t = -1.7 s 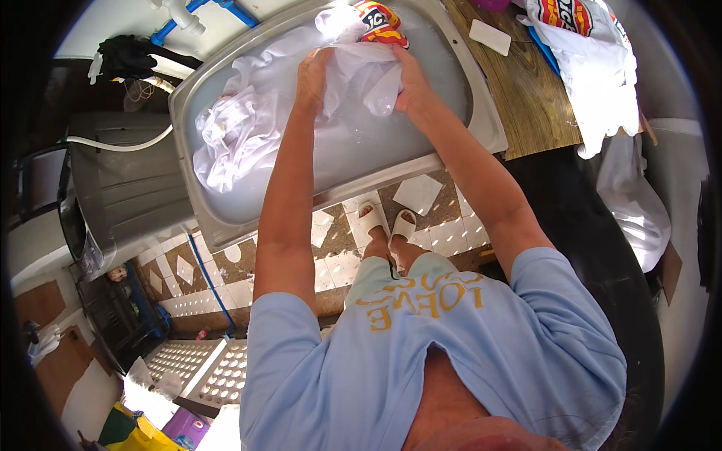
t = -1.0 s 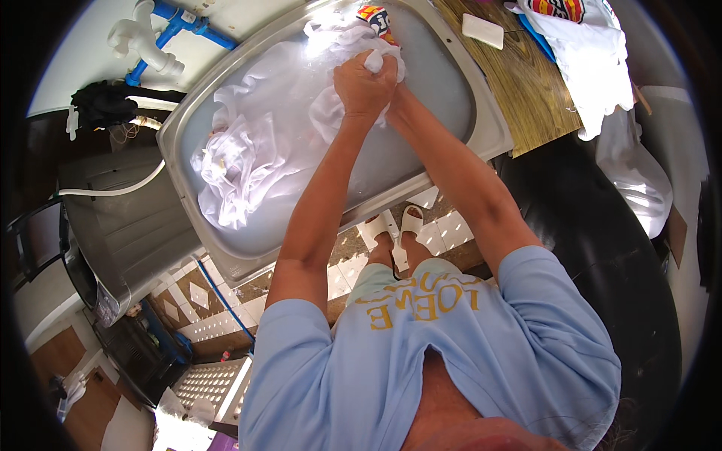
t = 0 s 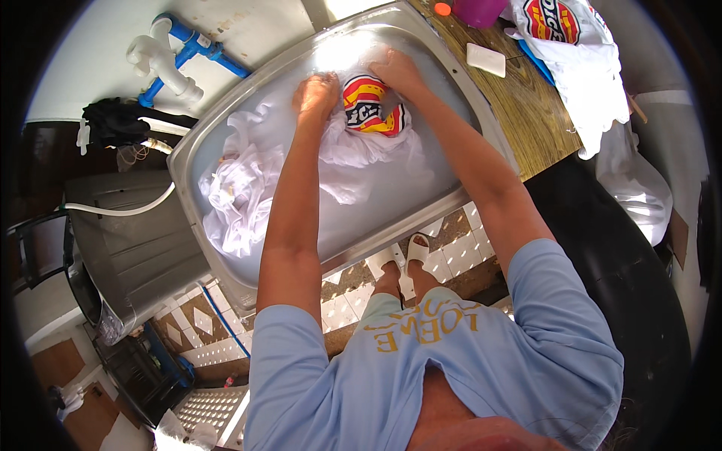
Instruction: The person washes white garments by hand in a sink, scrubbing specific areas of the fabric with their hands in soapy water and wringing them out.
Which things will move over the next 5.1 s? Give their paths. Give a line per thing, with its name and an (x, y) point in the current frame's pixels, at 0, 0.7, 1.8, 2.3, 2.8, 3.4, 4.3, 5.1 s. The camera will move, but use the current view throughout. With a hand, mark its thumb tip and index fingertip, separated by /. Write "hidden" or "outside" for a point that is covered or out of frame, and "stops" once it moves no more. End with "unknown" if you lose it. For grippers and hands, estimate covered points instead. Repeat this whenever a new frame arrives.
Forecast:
white T-shirt with red and yellow logo: (368, 118) (355, 114) (375, 98) (360, 47) (367, 92) (362, 25) (367, 114) (367, 98)
left hand: (335, 70)/(324, 85) (280, 46)/(275, 45) (332, 59)/(265, 37) (331, 60)/(307, 47) (351, 84)/(340, 25) (354, 82)/(315, 75) (322, 110)/(317, 100) (426, 137)/(429, 125)
right hand: (368, 60)/(383, 56) (409, 66)/(421, 53) outside unknown

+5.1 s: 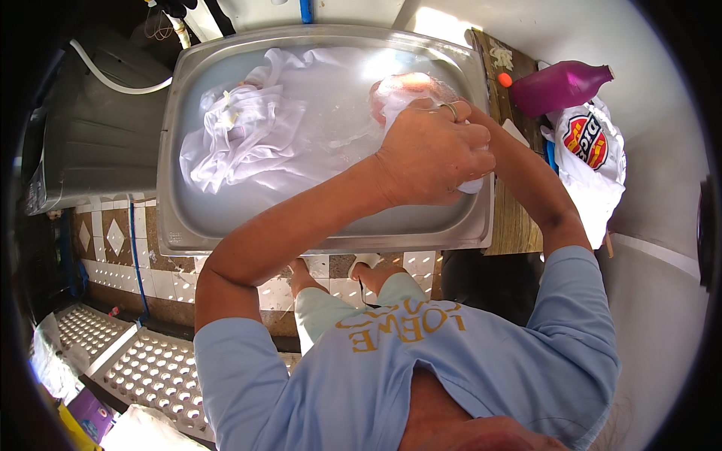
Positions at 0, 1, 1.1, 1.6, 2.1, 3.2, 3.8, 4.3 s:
white T-shirt with red and yellow logo: (420, 113) (158, 97) hidden hidden hidden hidden hidden hidden
plain white garment: (243, 133) (243, 133) (243, 133) (243, 133) (253, 135) (308, 88) (325, 124) (332, 149)
left hand: (451, 175)/(466, 168) (88, 82)/(87, 69) unknown
right hand: (399, 93)/(382, 92) (228, 74)/(236, 106) (219, 44)/(212, 104) (305, 90)/(299, 101) (274, 94)/(267, 83) outside/(446, 8) (430, 94)/(427, 90) (392, 76)/(381, 77)

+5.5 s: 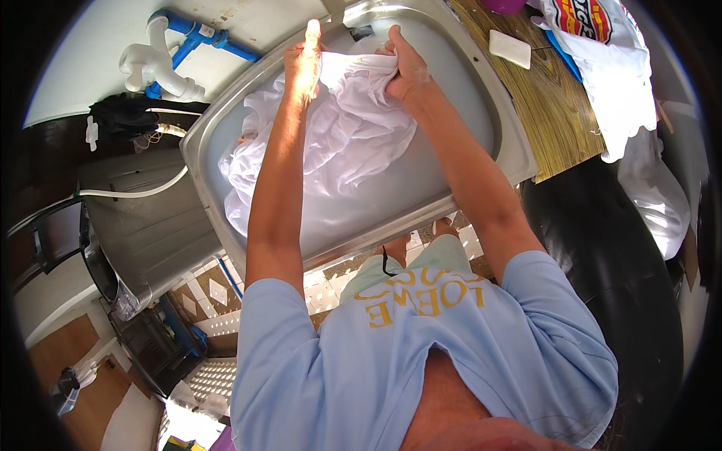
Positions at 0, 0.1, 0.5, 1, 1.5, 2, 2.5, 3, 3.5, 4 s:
plain white garment: (338, 126) (336, 129) (337, 128) (346, 132) (344, 131) (364, 117) (359, 121) (365, 112) (366, 116) (356, 110)
left hand: (321, 24)/(322, 56) (315, 28)/(321, 53) (350, 69)/(349, 53) (353, 68)/(358, 60) (358, 67)/(362, 59) (370, 58)/(372, 51) (366, 58)/(368, 54) outside outside (329, 39)/(336, 49)
right hand: (394, 26)/(393, 49) (387, 25)/(387, 45) (382, 27)/(372, 39) (382, 28)/(367, 37) (379, 30)/(374, 43) (400, 25)/(398, 40) (386, 34)/(370, 48) (389, 33)/(383, 47) (383, 29)/(384, 47) (397, 16)/(397, 29)

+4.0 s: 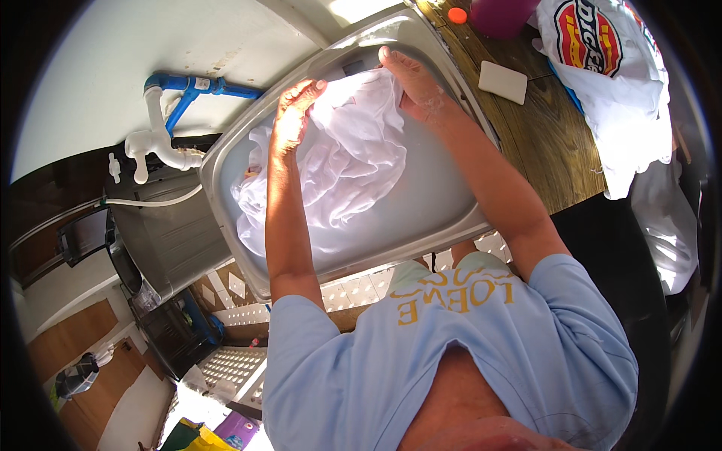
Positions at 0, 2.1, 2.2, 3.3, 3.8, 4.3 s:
plain white garment: (344, 152) (313, 187) (314, 183) (347, 158) (349, 153) (316, 168)
left hand: (316, 81)/(326, 88) (368, 82)/(366, 105) (374, 79)/(377, 101) (350, 94)/(338, 107) (326, 67)/(346, 83) (376, 64)/(371, 86)
right hand: (382, 52)/(382, 67) (364, 98)/(366, 106) (373, 98)/(373, 105) (395, 83)/(405, 82) (378, 72)/(368, 74) (373, 86)/(364, 86)

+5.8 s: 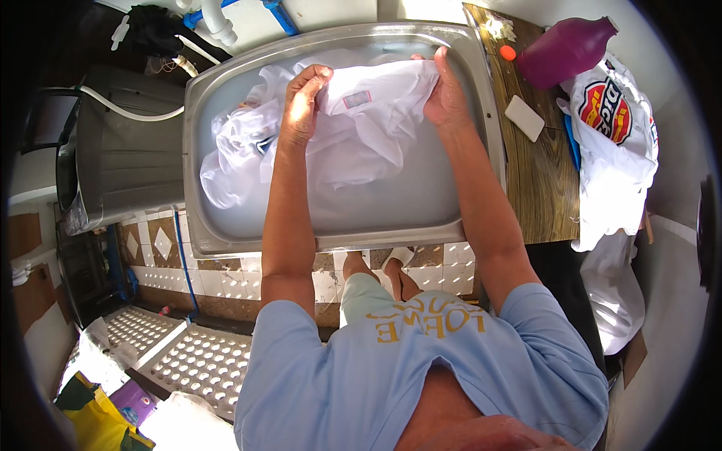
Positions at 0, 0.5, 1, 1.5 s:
right hand: (441, 51)/(423, 56) (432, 60)/(434, 58) (427, 56)/(425, 45) (434, 52)/(428, 41)

